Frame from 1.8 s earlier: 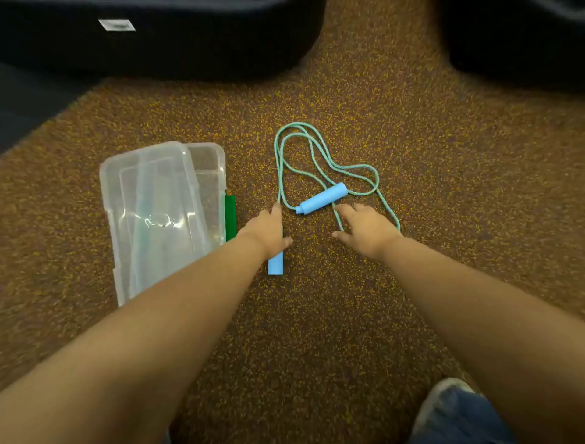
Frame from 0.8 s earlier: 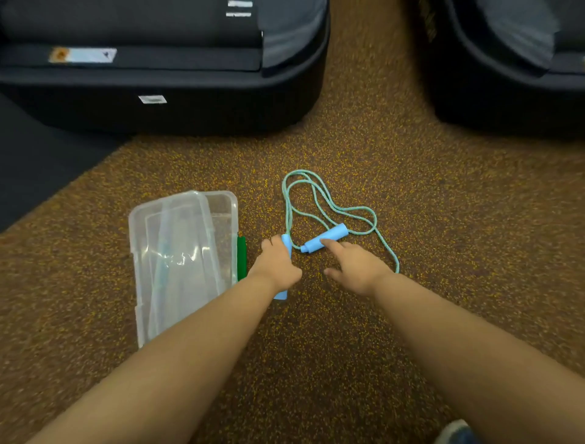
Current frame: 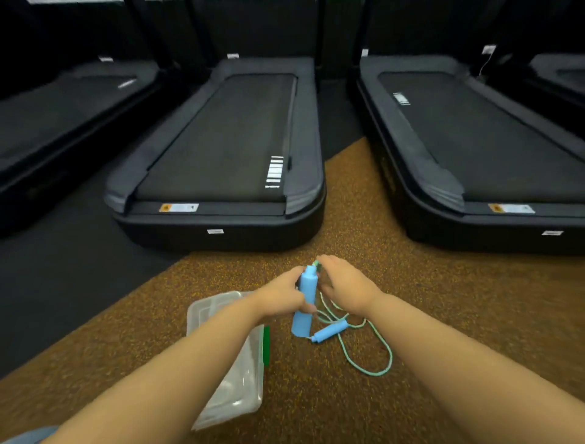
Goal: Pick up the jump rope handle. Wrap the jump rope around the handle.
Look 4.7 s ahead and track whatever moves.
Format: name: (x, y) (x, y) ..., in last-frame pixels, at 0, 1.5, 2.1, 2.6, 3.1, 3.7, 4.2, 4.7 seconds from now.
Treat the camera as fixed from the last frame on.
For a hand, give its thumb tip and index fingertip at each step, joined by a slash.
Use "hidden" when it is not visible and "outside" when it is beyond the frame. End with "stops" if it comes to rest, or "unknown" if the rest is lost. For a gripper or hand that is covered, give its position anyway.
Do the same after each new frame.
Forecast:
green jump rope with blue handles: (315, 307) (337, 166) (327, 194) (363, 188) (375, 193) (345, 193) (314, 163) (325, 217)
left hand: (315, 309)/(317, 279) (377, 27)/outside (343, 193)/(419, 81) (422, 232)/(467, 202) (520, 257)/outside (461, 108)/(474, 90) (332, 113)/(370, 54) (338, 248)/(394, 169)
right hand: (319, 282)/(316, 269) (338, 225)/(351, 242) (373, 218)/(410, 249) (446, 97)/(471, 115) (420, 76)/(455, 128) (390, 178)/(404, 232) (355, 246)/(391, 278) (378, 238)/(443, 290)

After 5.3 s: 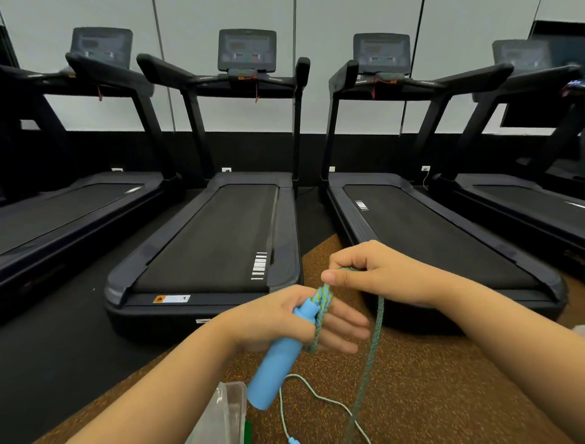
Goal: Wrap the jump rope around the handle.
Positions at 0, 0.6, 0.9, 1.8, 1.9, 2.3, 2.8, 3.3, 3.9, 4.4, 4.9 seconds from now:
green jump rope with blue handles: (313, 316) (302, 293) (302, 283) (274, 268) (279, 280) (308, 302) (282, 255) (270, 245) (269, 253) (271, 281) (290, 281)
left hand: (315, 343)/(363, 322) (307, 300)/(361, 263) (308, 290)/(352, 252) (284, 276)/(306, 238) (290, 294)/(316, 257) (303, 328)/(341, 311) (292, 262)/(340, 223) (273, 232)/(318, 204) (281, 237)/(296, 216) (280, 296)/(304, 269) (292, 305)/(320, 291)
right hand: (319, 273)/(345, 287) (325, 278)/(319, 290) (319, 286)/(326, 311) (308, 307)/(330, 326) (309, 299)/(332, 313) (314, 255)/(346, 273) (305, 253)/(307, 285) (301, 293)/(327, 325) (297, 310)/(331, 341) (298, 307)/(327, 312) (309, 247)/(331, 252)

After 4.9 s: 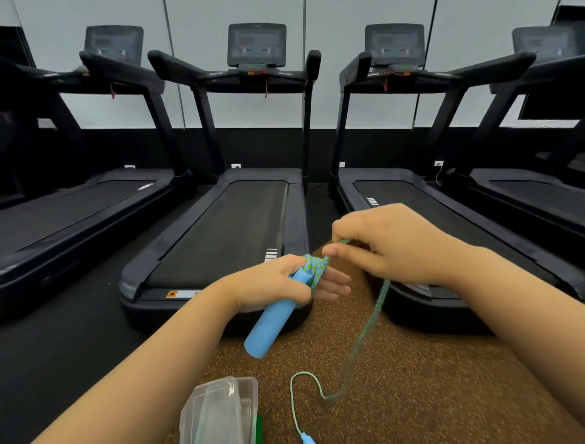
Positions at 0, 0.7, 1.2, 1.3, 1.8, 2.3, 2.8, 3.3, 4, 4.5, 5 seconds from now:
green jump rope with blue handles: (306, 279) (300, 257) (284, 251) (280, 251) (295, 277) (326, 307) (299, 268) (298, 278) (306, 300) (307, 313) (285, 273)
left hand: (308, 303)/(337, 290) (307, 256)/(358, 221) (279, 239)/(317, 209) (275, 240)/(310, 211) (304, 301)/(326, 269) (322, 336)/(336, 328) (308, 263)/(346, 223) (307, 285)/(319, 237) (309, 325)/(292, 311) (304, 324)/(352, 303) (280, 259)/(316, 234)
right hand: (327, 244)/(349, 249) (323, 248)/(317, 273) (313, 297)/(335, 324) (317, 306)/(339, 332) (325, 316)/(348, 327) (337, 271)/(368, 270) (318, 287)/(337, 316) (311, 310)/(331, 334) (350, 323)/(312, 312) (348, 255)/(337, 271) (334, 324)/(300, 301)

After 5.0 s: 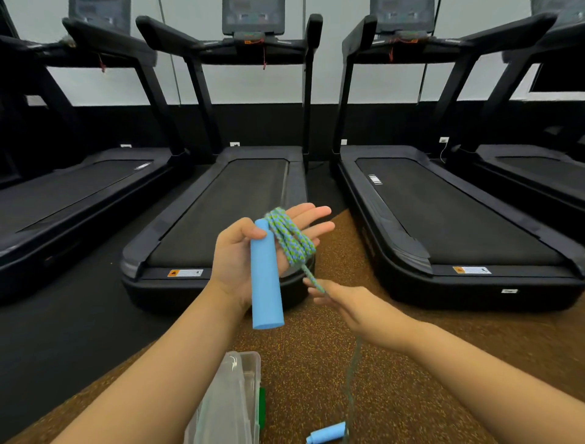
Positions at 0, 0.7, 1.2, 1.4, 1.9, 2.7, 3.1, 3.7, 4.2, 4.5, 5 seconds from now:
green jump rope with blue handles: (285, 249) (281, 247) (280, 258) (284, 266) (308, 327) (274, 244) (270, 254) (301, 270) (308, 292) (289, 245) (271, 221)
left hand: (279, 234)/(317, 208) (286, 249)/(312, 214) (291, 271)/(307, 233) (293, 284)/(312, 247) (295, 343)/(366, 333) (266, 228)/(306, 204) (276, 255)/(296, 222) (296, 299)/(293, 294) (294, 317)/(355, 311) (287, 232)/(355, 220) (260, 203)/(292, 184)
right hand: (335, 300)/(300, 278) (321, 306)/(295, 309) (331, 296)/(311, 310) (333, 294)/(315, 310) (328, 243)/(320, 259) (329, 309)/(302, 305) (339, 312)/(313, 317) (347, 289)/(329, 298) (343, 264)/(302, 255) (326, 266)/(300, 256) (319, 292)/(286, 275)

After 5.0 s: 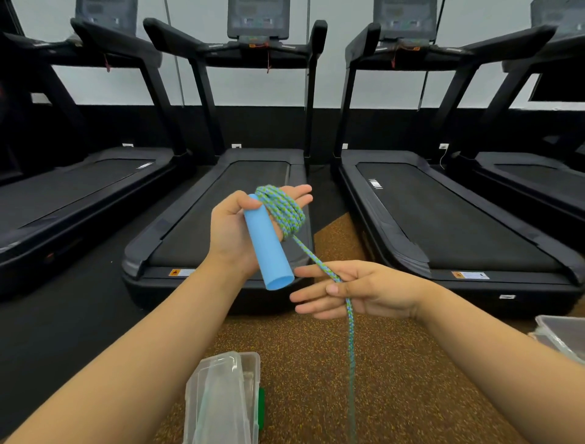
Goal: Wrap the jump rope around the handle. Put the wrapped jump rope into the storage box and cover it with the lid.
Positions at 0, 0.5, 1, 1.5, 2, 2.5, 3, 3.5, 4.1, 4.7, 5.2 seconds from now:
green jump rope with blue handles: (279, 222) (296, 249) (300, 271) (308, 273) (271, 185) (279, 214) (323, 255) (338, 302) (308, 242) (289, 251) (291, 266)
left hand: (271, 204)/(300, 187) (312, 272)/(313, 262) (295, 292)/(282, 292) (297, 296)/(347, 287) (252, 177)/(286, 137) (277, 206)/(288, 194) (324, 292)/(308, 275) (317, 321)/(352, 335) (303, 231)/(347, 200) (271, 235)/(301, 215) (277, 220)/(297, 226)
right hand: (324, 291)/(292, 275) (326, 288)/(300, 284) (340, 281)/(317, 288) (383, 217)/(382, 224) (374, 250)/(377, 256) (351, 271)/(331, 279) (357, 274)/(330, 282) (370, 257)/(380, 263) (314, 276)/(315, 277) (306, 298)/(311, 297) (313, 302)/(314, 277)

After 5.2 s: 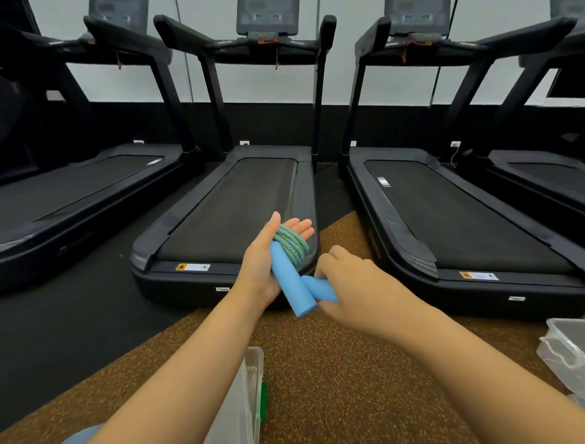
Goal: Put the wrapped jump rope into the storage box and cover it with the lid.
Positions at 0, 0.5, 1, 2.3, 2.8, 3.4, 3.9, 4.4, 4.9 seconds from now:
green jump rope with blue handles: (292, 261) (307, 257) (321, 260) (340, 280) (336, 282) (347, 285) (341, 292) (329, 309) (299, 322)
left hand: (279, 215)/(300, 221) (271, 218)/(315, 232) (285, 231)/(319, 238) (349, 278)/(361, 274) (333, 271)/(344, 283) (352, 259)/(332, 249) (333, 271)/(331, 258) (342, 310)/(330, 283) (316, 323)/(309, 307)
right hand: (313, 297)/(314, 272) (307, 253)/(314, 233) (309, 253)/(338, 217) (331, 282)/(342, 266) (326, 281)/(341, 270) (340, 286)/(343, 266) (337, 291)/(329, 268) (320, 268)/(316, 290) (316, 282)/(285, 308)

